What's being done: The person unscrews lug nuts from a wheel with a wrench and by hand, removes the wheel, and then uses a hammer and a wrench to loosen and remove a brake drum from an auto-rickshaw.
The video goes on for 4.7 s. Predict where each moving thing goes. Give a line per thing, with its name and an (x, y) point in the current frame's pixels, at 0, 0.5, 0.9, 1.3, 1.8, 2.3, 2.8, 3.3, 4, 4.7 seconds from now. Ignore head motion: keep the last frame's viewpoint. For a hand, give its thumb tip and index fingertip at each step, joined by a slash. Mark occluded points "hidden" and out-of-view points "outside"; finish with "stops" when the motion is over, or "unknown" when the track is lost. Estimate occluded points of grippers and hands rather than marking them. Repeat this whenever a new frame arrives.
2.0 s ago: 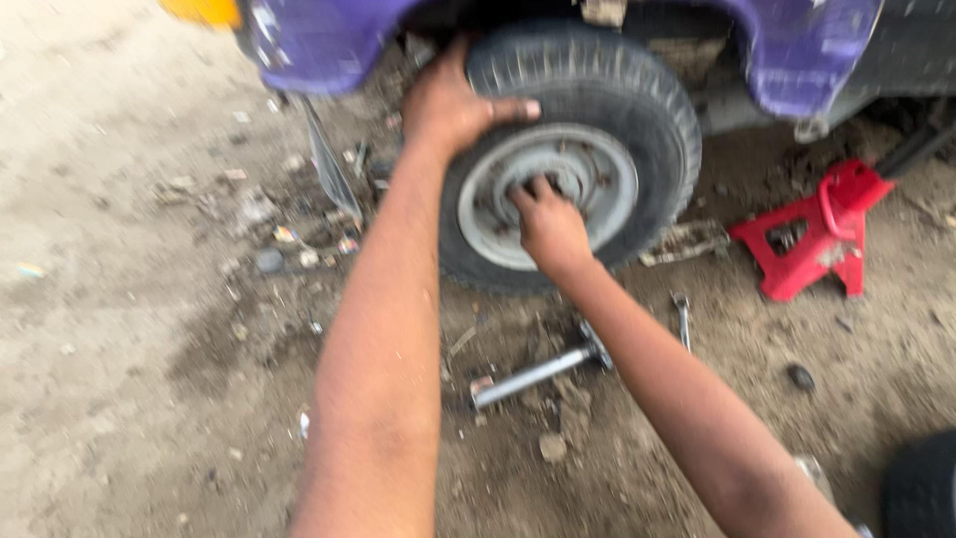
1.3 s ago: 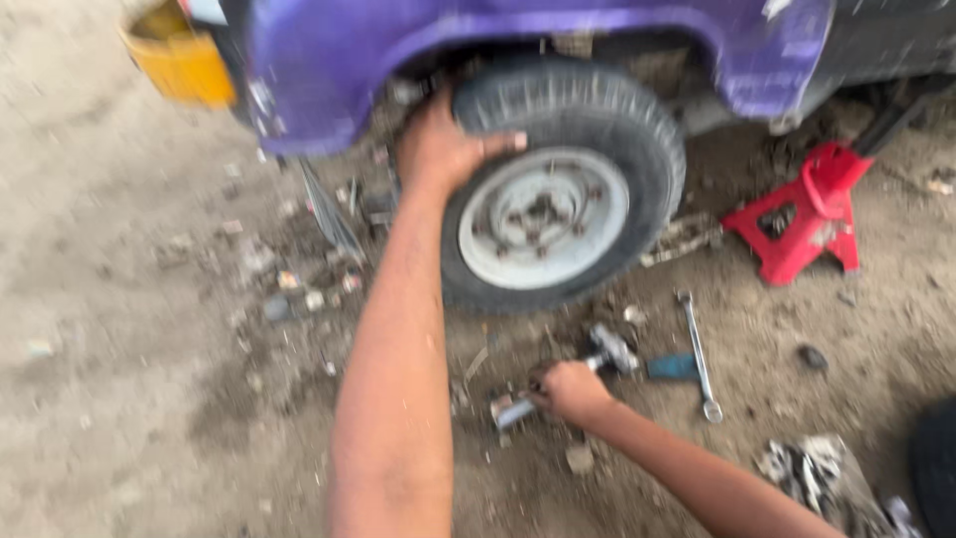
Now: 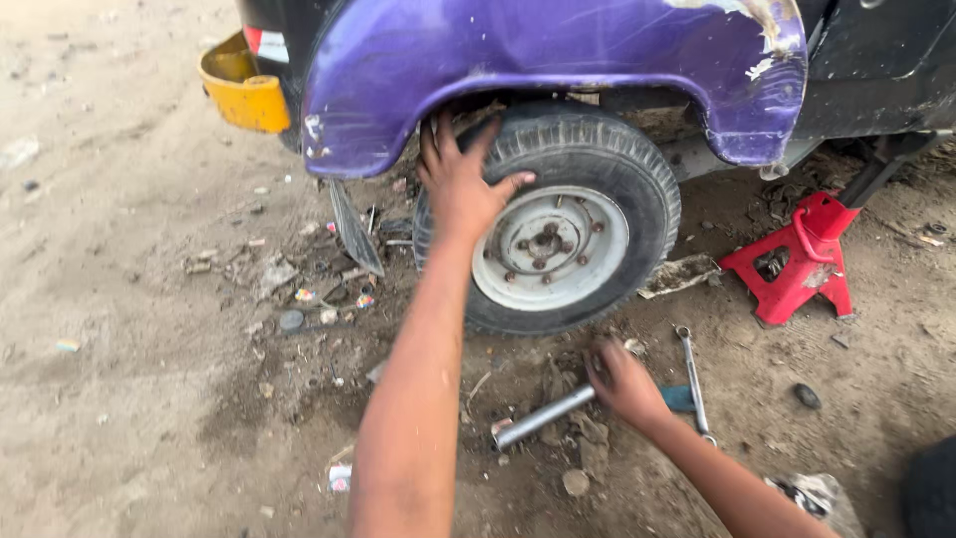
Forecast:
rusty lug nut: (566, 247) (566, 248) (566, 250) (555, 246) (551, 243) (550, 245) (547, 241) (547, 244) (549, 238) (549, 235)
left hand: (523, 180)/(490, 123) (522, 233)/(541, 261) (505, 135)/(479, 139) (538, 160)/(494, 120) (526, 160)/(483, 128) (526, 157)/(482, 122) (525, 158)/(481, 126) (528, 158)/(482, 126) (531, 158)/(484, 123) (515, 150)/(479, 130)
right hand: (590, 369)/(591, 349) (548, 289)/(543, 274) (554, 243)/(565, 256) (546, 240)/(556, 237) (540, 241)/(550, 234) (544, 242)/(546, 233) (536, 240)/(544, 231) (539, 254)/(538, 242) (547, 249)/(541, 238) (538, 242)/(543, 234)

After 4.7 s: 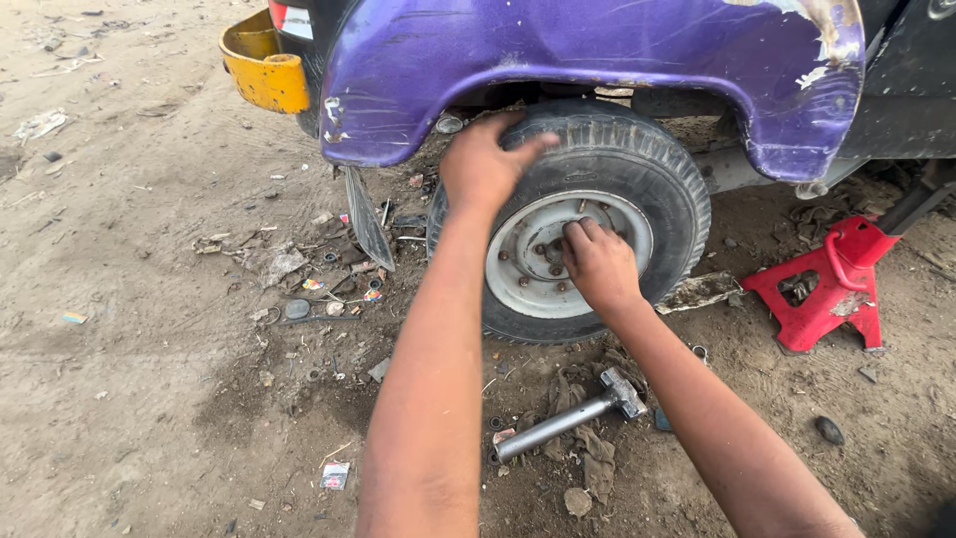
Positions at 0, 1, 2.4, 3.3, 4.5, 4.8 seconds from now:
rusty lug nut: (575, 239) (584, 259) stops
left hand: (551, 146)/(513, 122) (509, 295)/(519, 309) (519, 114)/(515, 131) (515, 116)/(512, 133) (516, 114)/(511, 131) (523, 114)/(518, 129)
right hand: (565, 246)/(571, 237) (568, 308)/(567, 300) (603, 271)/(596, 261) (560, 315)/(568, 311) (581, 265)/(589, 278) (575, 254)/(588, 264)

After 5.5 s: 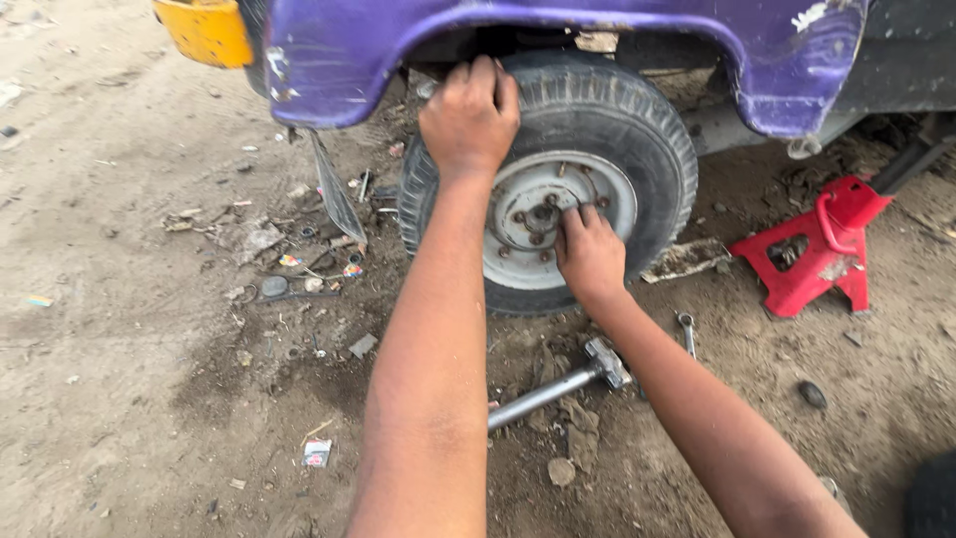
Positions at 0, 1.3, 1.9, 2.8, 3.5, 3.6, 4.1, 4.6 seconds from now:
silver ring wrench: (690, 342) (690, 342) (690, 342) (690, 342) (690, 342) (690, 342) (693, 364) (654, 349)
left hand: (495, 66)/(489, 81) (489, 290)/(518, 283) (502, 33)/(484, 52) (506, 85)/(492, 100) (507, 90)/(492, 105) (509, 90)/(493, 105) (508, 97)/(494, 104) (510, 99)/(498, 106)
right hand: (558, 232)/(565, 222) (509, 311)/(518, 309) (537, 221)/(533, 255) (537, 229)/(542, 237) (679, 337)/(692, 331) (722, 360)/(728, 351) (687, 373)/(704, 366) (643, 359)/(653, 353)

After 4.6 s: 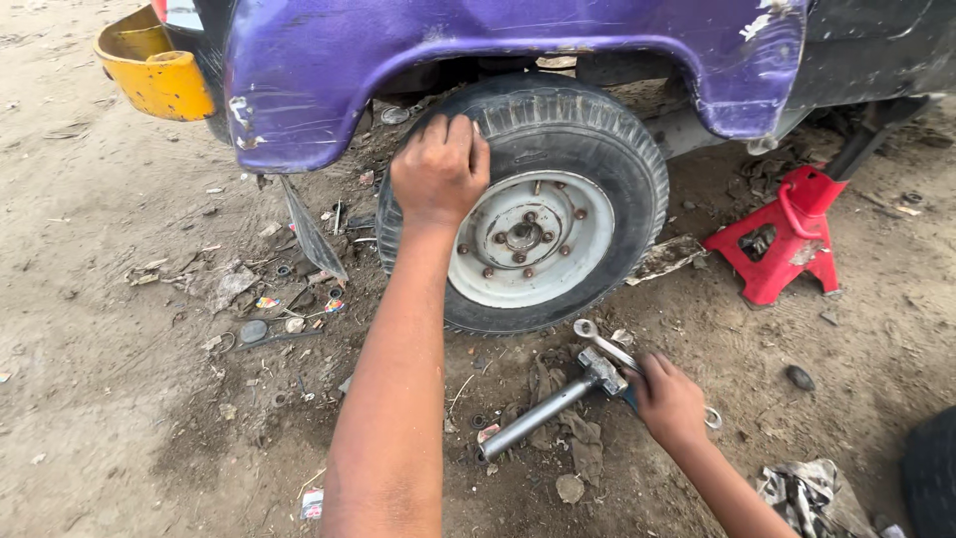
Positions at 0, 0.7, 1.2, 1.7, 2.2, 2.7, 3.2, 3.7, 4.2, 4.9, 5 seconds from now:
silver ring wrench: (645, 372) (596, 269) (602, 261) (600, 255) (582, 290) (597, 262) (473, 226) (449, 209) (450, 225) (496, 413) (496, 413)
left hand: (474, 131)/(462, 140) (461, 123)/(450, 133) (465, 121)/(454, 133) (466, 125)/(454, 138) (461, 122)/(452, 139) (464, 124)/(454, 138) (443, 99)/(443, 119) (415, 220)/(408, 257) (398, 189)/(376, 233) (431, 244)/(428, 253) (456, 156)/(450, 161)
right hand: (633, 372)/(641, 365) (562, 272)/(582, 270) (570, 272)/(598, 266) (567, 266)/(595, 255) (563, 287)/(587, 294) (576, 269)/(606, 253) (498, 254)/(478, 258) (485, 261)/(470, 259) (482, 283)/(443, 274) (559, 396)/(552, 386) (522, 405)/(511, 388)

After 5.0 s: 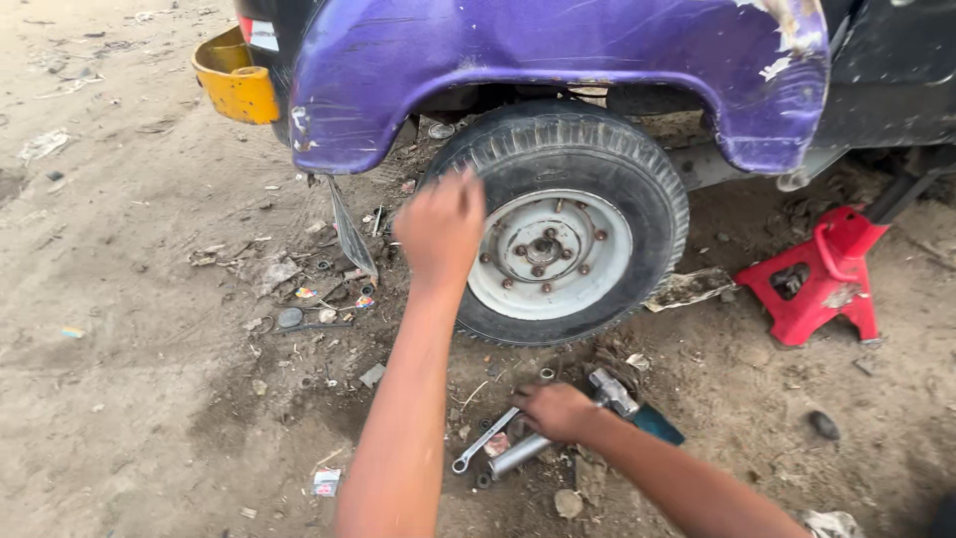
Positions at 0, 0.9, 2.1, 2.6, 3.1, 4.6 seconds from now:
silver ring wrench: (502, 421) (502, 421) (512, 436) (535, 418) (574, 349) (589, 228)
left hand: (468, 176)/(463, 180) (492, 122)/(484, 136) (485, 122)/(479, 130) (476, 118)/(471, 133) (485, 133)/(467, 144) (479, 118)/(475, 134)
right hand: (528, 418)/(517, 400) (539, 267)/(535, 282) (530, 400)/(537, 400) (555, 390)/(548, 383) (570, 323)/(558, 325) (585, 258)/(560, 243)

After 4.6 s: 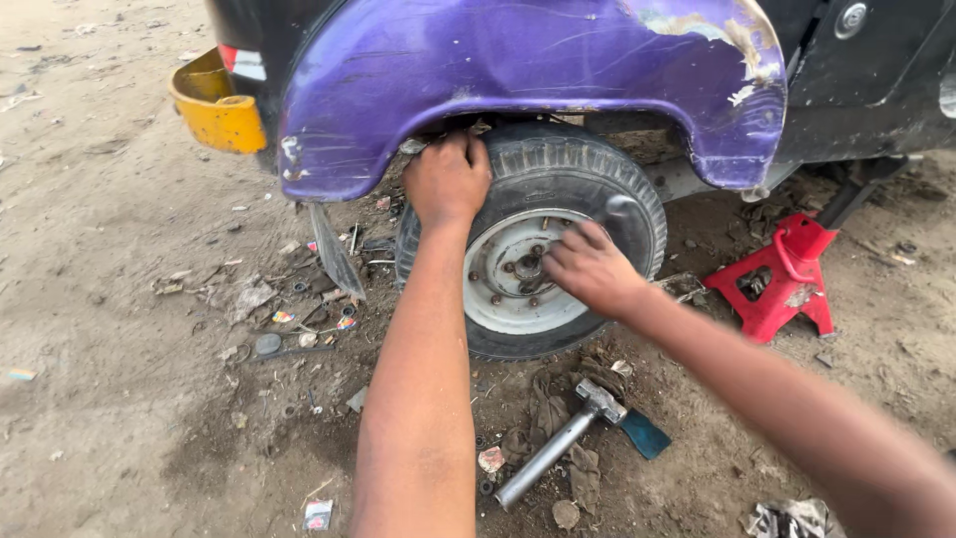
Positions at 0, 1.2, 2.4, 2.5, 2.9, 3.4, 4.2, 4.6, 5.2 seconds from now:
silver ring wrench: (580, 242) (504, 423) stops
left hand: (474, 137)/(469, 151) (486, 215)/(459, 236) (484, 216)/(461, 235) (485, 216)/(460, 236) (482, 215)/(457, 233) (481, 218)/(458, 234) (452, 323)/(471, 322) (492, 348)/(504, 353) (600, 380)/(588, 398)
right hand: (574, 271)/(550, 256) (531, 308)/(539, 328) (535, 320)/(529, 318) (549, 302)/(548, 296) (523, 303)/(536, 302) (525, 296)/(538, 303) (542, 327)/(546, 314) (515, 358)/(518, 337) (592, 377)/(563, 375)

